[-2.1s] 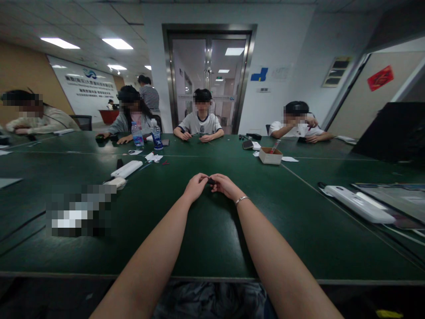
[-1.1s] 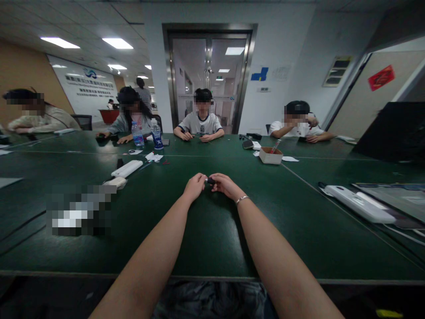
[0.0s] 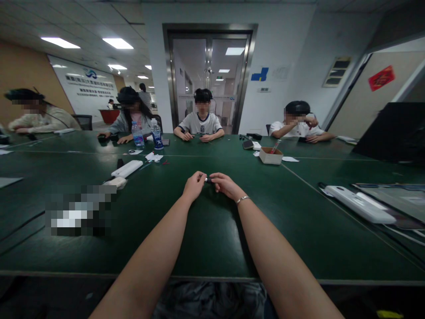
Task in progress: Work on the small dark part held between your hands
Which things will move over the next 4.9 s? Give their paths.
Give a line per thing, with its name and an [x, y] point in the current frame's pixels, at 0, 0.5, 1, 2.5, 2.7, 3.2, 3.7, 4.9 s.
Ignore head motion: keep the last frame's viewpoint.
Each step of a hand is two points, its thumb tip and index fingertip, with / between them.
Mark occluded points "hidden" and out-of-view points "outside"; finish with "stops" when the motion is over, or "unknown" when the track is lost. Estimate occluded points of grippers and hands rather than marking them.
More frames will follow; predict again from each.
black USB charger block: [209, 180] [211, 179] [209, 180] [287, 219] [341, 228] [338, 227] [340, 226] [347, 234]
small dark USB stick with metal plug: [205, 179] [204, 177] [205, 177] hidden [104, 218] hidden hidden [202, 179]
right hand: [211, 181]/[211, 177] [211, 180]/[211, 176] [211, 181]/[211, 177] [288, 213]/[295, 212] [339, 223]/[339, 220] [329, 222]/[339, 223] [341, 222]/[339, 215] [340, 217]/[370, 210]

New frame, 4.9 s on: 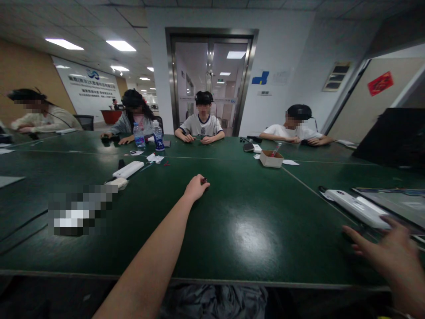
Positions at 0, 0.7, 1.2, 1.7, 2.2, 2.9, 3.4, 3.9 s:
small dark USB stick with metal plug: [203, 181] [201, 180] [204, 180] [205, 184] [199, 191] [201, 188] [204, 180] [206, 179]
left hand: [209, 183]/[206, 181] [206, 182]/[205, 181] [207, 181]/[208, 180] [205, 187]/[206, 183] [200, 193]/[201, 189] [201, 190]/[200, 183] [204, 181]/[204, 176] [206, 180]/[206, 177]
right hand: [341, 220]/[371, 214] [205, 188]/[205, 181] [207, 187]/[207, 182] [205, 190]/[204, 185] [200, 197]/[199, 193] [201, 196]/[201, 191] [205, 187]/[205, 183] [206, 186]/[209, 182]

